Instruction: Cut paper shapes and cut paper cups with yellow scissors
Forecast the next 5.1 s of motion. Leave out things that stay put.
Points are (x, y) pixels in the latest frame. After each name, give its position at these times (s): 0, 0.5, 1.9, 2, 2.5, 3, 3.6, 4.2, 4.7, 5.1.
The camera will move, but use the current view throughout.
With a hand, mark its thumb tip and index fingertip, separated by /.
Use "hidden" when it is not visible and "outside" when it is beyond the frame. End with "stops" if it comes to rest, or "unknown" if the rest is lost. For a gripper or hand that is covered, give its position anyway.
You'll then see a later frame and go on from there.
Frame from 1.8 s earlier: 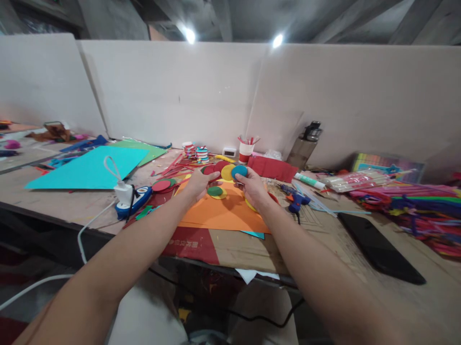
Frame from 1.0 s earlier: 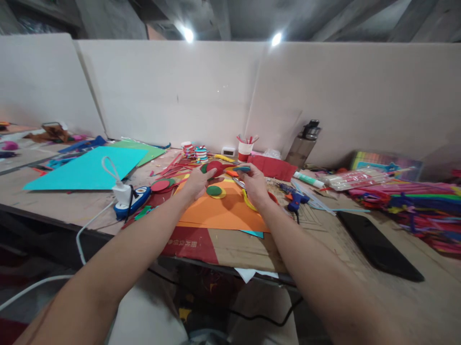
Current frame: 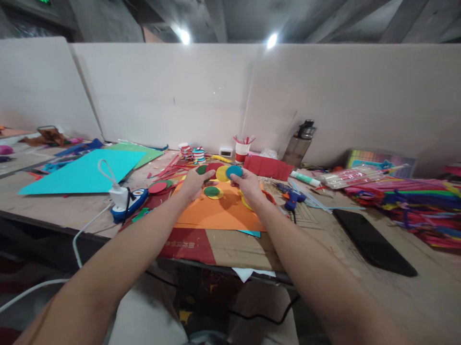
stack of colored paper circles: (220, 172) (222, 172) (217, 174) (216, 174) (221, 171) (222, 172) (220, 174) (220, 176) (221, 183) (220, 181)
left hand: (217, 171)/(213, 167) (221, 176)/(217, 170) (219, 174)/(215, 169) (219, 174)/(216, 168) (219, 174)/(221, 167) (208, 167)/(219, 162) (215, 167)/(220, 168) (210, 165)/(220, 170) (220, 171)/(225, 174) (218, 168)/(226, 176)
right hand: (230, 175)/(231, 173) (229, 175)/(232, 173) (226, 175)/(226, 173) (226, 175)/(227, 173) (232, 173)/(234, 175) (233, 173)/(235, 174) (229, 176)/(230, 175) (231, 175)/(231, 174) (224, 181)/(221, 179) (217, 186)/(217, 173)

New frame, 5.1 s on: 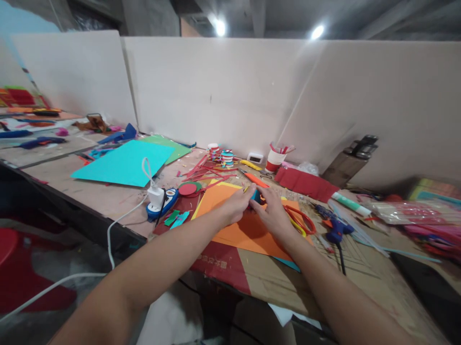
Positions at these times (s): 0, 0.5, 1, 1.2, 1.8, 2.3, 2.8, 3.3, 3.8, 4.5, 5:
stack of colored paper circles: (254, 196) (255, 196) (260, 192) (260, 194) (233, 177) (238, 192) (245, 200) (247, 203) (254, 201) (238, 184) (227, 175)
green and yellow paper circle pair: hidden hidden hidden hidden (242, 205) (262, 195) (257, 199) hidden hidden hidden hidden
yellow-handled scissors: (296, 223) (296, 223) (296, 223) (296, 223) (296, 223) (296, 223) (296, 223) (296, 223) (296, 223) (286, 219) (280, 216)
left hand: (255, 182)/(262, 192) (256, 182)/(265, 187) (260, 182)/(263, 187) (263, 187)/(266, 192) (235, 168)/(238, 169) (242, 177)/(245, 182) (248, 178)/(258, 193) (258, 184)/(261, 200) (265, 195)/(266, 196) (240, 163)/(249, 171) (239, 171)/(235, 166)
right hand: (251, 200)/(251, 185) (250, 204)/(253, 187) (253, 201)/(257, 187) (251, 200)/(256, 186) (241, 212)/(239, 204) (265, 193)/(263, 194) (258, 196)/(257, 196) (253, 200)/(257, 204) (255, 198)/(253, 198) (255, 195)/(258, 187) (279, 209)/(286, 206)

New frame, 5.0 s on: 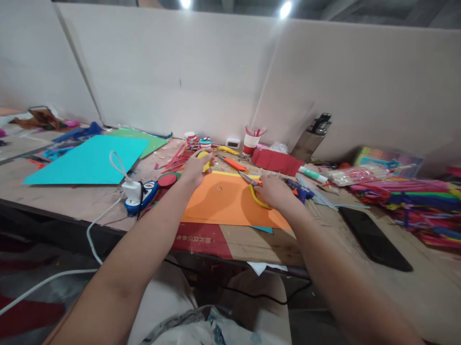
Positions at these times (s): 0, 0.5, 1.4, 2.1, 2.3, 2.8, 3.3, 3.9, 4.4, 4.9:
stack of colored paper circles: (204, 160) (192, 157) (202, 162) (216, 168) (207, 164) (192, 158) (195, 162) (195, 163) (204, 161) (201, 158)
yellow-handled scissors: (255, 192) (265, 188) (245, 173) (244, 173) (251, 174) stops
red-handled scissors: (271, 183) (268, 175) (245, 162) (247, 167) stops
pen: hidden hidden (265, 198) (265, 198) (260, 189) (228, 197) (212, 214) (236, 191) (296, 153) (283, 165)
orange paper sheet: (230, 201) (230, 201) (230, 201) (230, 201) (230, 201) (230, 201) (234, 201) (228, 197) (269, 160) (256, 149)
left hand: (215, 155)/(211, 150) (199, 148)/(195, 145) (211, 155)/(209, 151) (225, 170)/(225, 166) (216, 159)/(214, 156) (199, 153)/(196, 148) (200, 154)/(198, 149) (200, 155)/(198, 150) (215, 158)/(213, 149) (211, 155)/(213, 151)
right hand: (255, 186)/(261, 183) (268, 185)/(270, 173) (248, 173)/(246, 163) (248, 179)/(252, 172) (258, 194)/(262, 188) (221, 211)/(224, 197) (216, 216)/(218, 214) (238, 193)/(240, 201) (284, 160)/(289, 170) (282, 168)/(283, 169)

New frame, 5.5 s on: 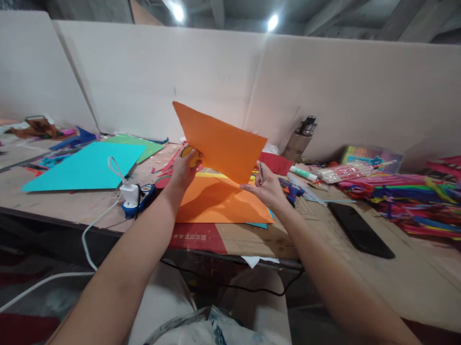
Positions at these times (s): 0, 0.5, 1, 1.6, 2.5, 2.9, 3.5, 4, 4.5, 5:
stack of colored paper circles: (189, 156) (186, 160) (200, 169) (195, 165) (226, 174) (240, 183) (279, 201) (315, 218) stops
pen: (260, 172) (259, 185) (252, 199) (249, 201) (257, 175) (248, 179) (317, 197) (335, 209) (337, 223) (339, 239)
orange paper sheet: (222, 147) (219, 181) (226, 218) (226, 218) (233, 232) (233, 232) (233, 232) (233, 232) (233, 232) (229, 229)
left hand: (200, 150)/(197, 147) (194, 156)/(195, 154) (207, 168)/(204, 163) (200, 167)/(197, 160) (227, 176)/(228, 169) (240, 191)/(237, 181) (234, 184)/(235, 180) (232, 185)/(232, 183) (228, 182)/(228, 182) (217, 182)/(218, 183)
right hand: (244, 183)/(248, 163) (246, 196)/(243, 196) (256, 207)/(245, 210) (253, 206)/(245, 210) (248, 187)/(248, 180) (243, 190)/(246, 191) (322, 209)/(321, 205) (330, 216)/(324, 218) (329, 218)/(329, 218) (255, 264)/(238, 218)

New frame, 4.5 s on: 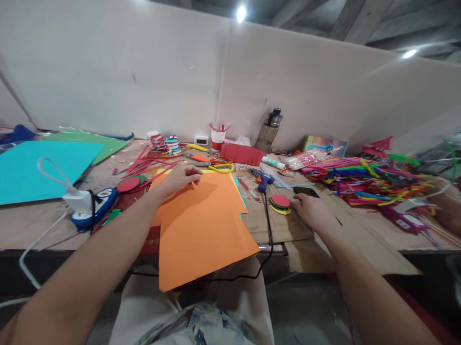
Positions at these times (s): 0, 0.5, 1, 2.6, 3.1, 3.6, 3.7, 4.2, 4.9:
pen: (299, 205) (301, 218) stops
orange paper sheet: (202, 228) (199, 226) (190, 210) (190, 174) (186, 173) (195, 166) (200, 164) (203, 168) (208, 174)
left hand: (201, 176)/(202, 177) (190, 178)/(192, 179) (196, 177)/(194, 178) (171, 171)/(171, 173) unknown
right hand: (294, 201)/(294, 200) (229, 255)/(210, 213) (232, 220)/(219, 226) (221, 168)/(221, 165) (221, 170)/(219, 162) unknown

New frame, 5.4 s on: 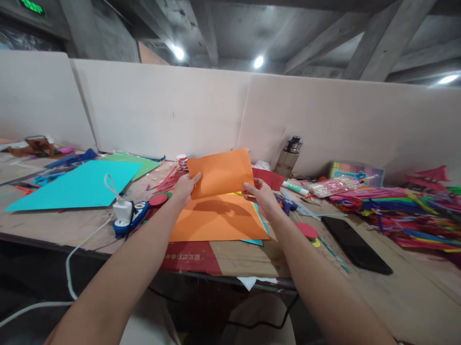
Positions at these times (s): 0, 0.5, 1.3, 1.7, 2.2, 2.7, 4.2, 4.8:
orange paper sheet: (221, 173) (227, 172) (228, 173) (228, 173) (228, 172) (229, 169) stops
left hand: (202, 173)/(203, 170) (210, 179)/(209, 175) (216, 189)/(214, 181) (214, 183)/(211, 179) (216, 188)/(214, 180) (213, 181)/(212, 175) (220, 183)/(217, 180) (225, 188)/(221, 179)

